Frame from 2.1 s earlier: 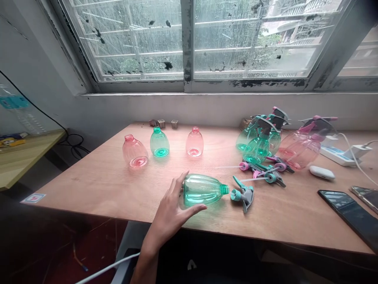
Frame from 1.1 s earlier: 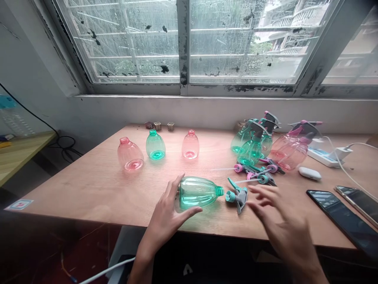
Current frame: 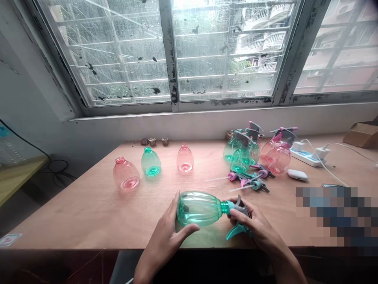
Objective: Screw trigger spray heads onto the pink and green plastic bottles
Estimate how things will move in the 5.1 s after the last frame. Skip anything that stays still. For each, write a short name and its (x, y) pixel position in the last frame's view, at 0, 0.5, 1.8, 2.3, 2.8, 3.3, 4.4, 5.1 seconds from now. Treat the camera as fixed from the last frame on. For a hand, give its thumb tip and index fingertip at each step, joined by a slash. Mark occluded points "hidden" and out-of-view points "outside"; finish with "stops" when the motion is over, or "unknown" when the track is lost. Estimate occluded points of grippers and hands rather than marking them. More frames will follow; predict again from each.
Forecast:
left hand: (195, 222)/(182, 190) (196, 225)/(181, 187) (196, 223)/(182, 188) (198, 224)/(188, 190) (199, 228)/(185, 190) (198, 223)/(188, 190) (199, 225)/(188, 189) (196, 221)/(186, 190)

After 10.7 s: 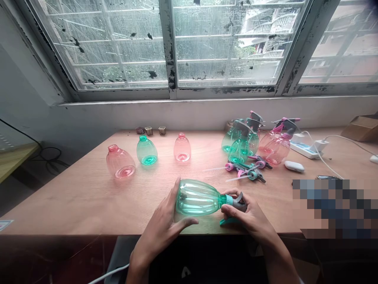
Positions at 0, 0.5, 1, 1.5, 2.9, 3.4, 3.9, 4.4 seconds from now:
left hand: (194, 217)/(179, 178) (191, 211)/(180, 177) (190, 209)/(181, 178) (193, 214)/(182, 179) (195, 217)/(180, 179) (192, 212)/(180, 178) (191, 210)/(180, 177) (189, 207)/(180, 177)

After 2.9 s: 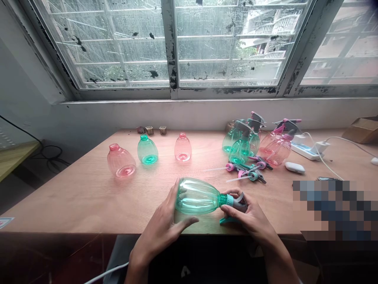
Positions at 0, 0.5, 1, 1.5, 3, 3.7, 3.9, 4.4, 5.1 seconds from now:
left hand: (196, 217)/(181, 179) (192, 211)/(181, 178) (191, 210)/(181, 177) (190, 207)/(181, 176) (192, 208)/(183, 177) stops

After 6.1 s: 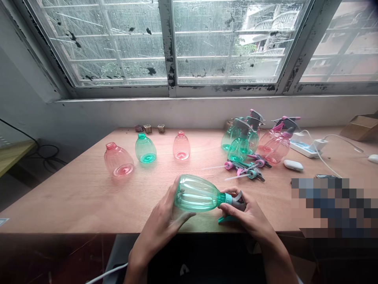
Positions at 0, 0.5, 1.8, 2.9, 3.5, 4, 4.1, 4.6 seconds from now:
left hand: (191, 210)/(179, 175) (191, 210)/(179, 175) (192, 210)/(185, 181) (191, 211)/(183, 179) stops

